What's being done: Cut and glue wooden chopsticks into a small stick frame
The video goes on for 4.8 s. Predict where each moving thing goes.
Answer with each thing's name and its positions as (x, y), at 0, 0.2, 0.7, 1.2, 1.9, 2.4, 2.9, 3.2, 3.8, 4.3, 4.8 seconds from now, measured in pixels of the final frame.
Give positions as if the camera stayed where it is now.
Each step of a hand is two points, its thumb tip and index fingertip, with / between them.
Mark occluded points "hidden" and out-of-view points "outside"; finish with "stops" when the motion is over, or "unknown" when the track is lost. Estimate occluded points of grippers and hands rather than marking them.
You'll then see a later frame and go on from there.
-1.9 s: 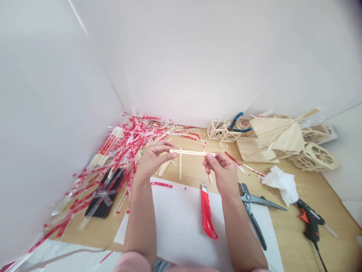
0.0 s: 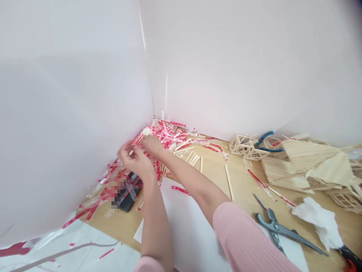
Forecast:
long pair of wooden chopsticks: hidden hidden (126, 120) (139, 143) (223, 153) (269, 186) (279, 167) (242, 162) (225, 166) (227, 165) (218, 161)
short pair of wooden chopsticks: (201, 165) (201, 165) (201, 165) (201, 165) (201, 165) (201, 165) (201, 165) (201, 165) (201, 165) (205, 166) (209, 153)
red and clear chopstick wrapper: hidden hidden (126, 120) (138, 142) (225, 166) (254, 194) hidden hidden hidden hidden hidden
left hand: (136, 149)/(133, 142) (137, 149)/(136, 142) (139, 148)/(133, 143) (139, 139)/(144, 140) (229, 153)/(227, 161) (268, 195)/(259, 205) (176, 147)/(167, 144) (207, 151)/(208, 152) (215, 161)/(212, 161) (205, 170)/(203, 172) (217, 155)/(214, 149)
right hand: (143, 145)/(144, 146) (137, 147)/(141, 148) (133, 127)/(127, 121) (140, 146)/(142, 146) (225, 179)/(220, 185) (294, 177)/(273, 179) (328, 176)/(301, 171) (279, 170)/(258, 164) (241, 177)/(235, 180) (240, 176)/(234, 178) (230, 177)/(221, 177)

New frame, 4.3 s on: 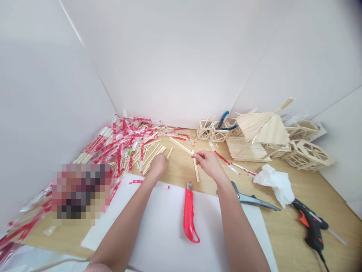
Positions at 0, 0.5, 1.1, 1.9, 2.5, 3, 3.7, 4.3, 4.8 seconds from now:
long pair of wooden chopsticks: (183, 147) (163, 142) (159, 144) (160, 144) (160, 144) (159, 145) (162, 149) stops
short pair of wooden chopsticks: (169, 155) (152, 135) (150, 134) (151, 133) (152, 132) (151, 131) (152, 133) (155, 133) (156, 134)
left hand: (169, 159)/(166, 161) (154, 134)/(154, 130) (150, 133)/(150, 126) (146, 133)/(148, 125) (148, 133)/(150, 125) (152, 134)/(151, 126) (154, 135)/(151, 126) (156, 136)/(155, 128) (156, 136)/(156, 130)
right hand: (194, 155)/(192, 159) (174, 154)/(170, 157) (170, 158)/(165, 159) (171, 159)/(167, 160) stops

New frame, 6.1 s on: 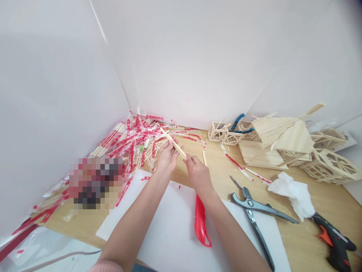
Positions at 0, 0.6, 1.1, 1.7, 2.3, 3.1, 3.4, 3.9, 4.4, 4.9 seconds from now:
long pair of wooden chopsticks: (179, 150) (196, 154) (196, 175) (189, 159) (202, 149) (175, 187) (200, 158) (195, 145) (195, 145) (194, 148)
short pair of wooden chopsticks: (173, 142) (183, 145) (188, 147) (181, 141) (188, 135) (178, 132) (190, 142) (189, 139) stops
left hand: (173, 142)/(173, 138) (183, 142)/(185, 138) (190, 145)/(192, 145) (185, 141)/(185, 137) (192, 133)/(191, 129) (181, 130)/(181, 124) (192, 141)/(193, 133) (191, 138)/(190, 131) stops
right hand: (185, 162)/(186, 154) (199, 161)/(197, 164) (194, 161)/(185, 156) (190, 159)/(188, 161) (204, 150)/(198, 155) (181, 189)/(183, 192) (203, 162)/(201, 172) (203, 161)/(199, 150) (203, 163)/(200, 148) (201, 163)/(195, 150)

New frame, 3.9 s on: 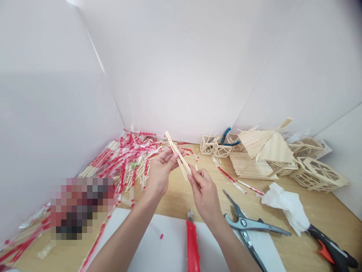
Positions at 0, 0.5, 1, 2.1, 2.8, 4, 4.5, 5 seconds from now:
long pair of wooden chopsticks: (183, 161) (183, 161) (183, 164) (186, 170) (185, 170) (183, 171) (181, 174) (179, 173)
right hand: (191, 177)/(187, 166) (192, 179)/(188, 164) (189, 180)/(184, 166) (188, 176)/(182, 171) (187, 178)/(179, 175) (185, 180)/(177, 183) (184, 180)/(177, 186) (182, 181)/(176, 186)

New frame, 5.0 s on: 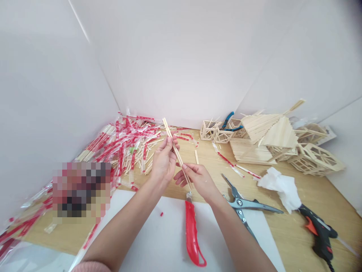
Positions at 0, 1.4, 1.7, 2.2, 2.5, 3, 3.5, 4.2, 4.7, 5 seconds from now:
long pair of wooden chopsticks: (179, 157) (178, 152) (179, 152) (180, 153) (178, 152) (180, 149) (186, 146) (195, 157) (196, 162) (197, 165)
left hand: (173, 139)/(172, 135) (173, 137)/(172, 132) (173, 137)/(173, 133) (173, 138)/(173, 133) (171, 137)/(171, 132) (172, 138)/(173, 134) (178, 140)/(170, 124) (193, 161)/(190, 162) (193, 167)/(195, 163) (190, 167)/(192, 168)
right hand: (182, 165)/(175, 169) (183, 164)/(177, 171) (184, 164)/(177, 169) (185, 163)/(177, 166) (184, 165)/(178, 170) (187, 164)/(186, 172) (201, 159)/(200, 163) (202, 162)/(201, 167) (200, 168)/(200, 169) (201, 169)/(200, 174)

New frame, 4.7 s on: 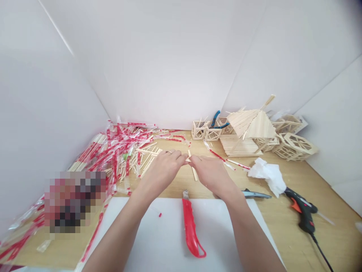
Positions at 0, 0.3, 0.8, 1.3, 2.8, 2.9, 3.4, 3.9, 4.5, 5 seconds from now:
long pair of wooden chopsticks: (187, 159) (188, 162) (187, 163) (178, 161) (180, 162) (180, 163) (178, 151) (177, 153) (169, 152) (163, 152)
short pair of wooden chopsticks: hidden hidden hidden (169, 159) (171, 162) (172, 163) (170, 148) (169, 145) (163, 142) (157, 143)
left hand: (185, 164)/(186, 161) (182, 165)/(184, 166) (184, 166)/(182, 168) (163, 161)/(167, 157) (162, 165)/(171, 158) (161, 164)/(171, 159) (161, 155)/(166, 138) (169, 144)/(172, 141) (164, 139)/(164, 131) (153, 138)/(156, 133)
right hand: (191, 165)/(192, 166) (193, 166)/(193, 171) (190, 167)/(191, 173) (194, 168)/(198, 175) (199, 167)/(192, 169) (198, 168)/(191, 168) (197, 162)/(190, 166) (190, 165)/(179, 166) (178, 165)/(170, 169) (174, 166)/(173, 176)

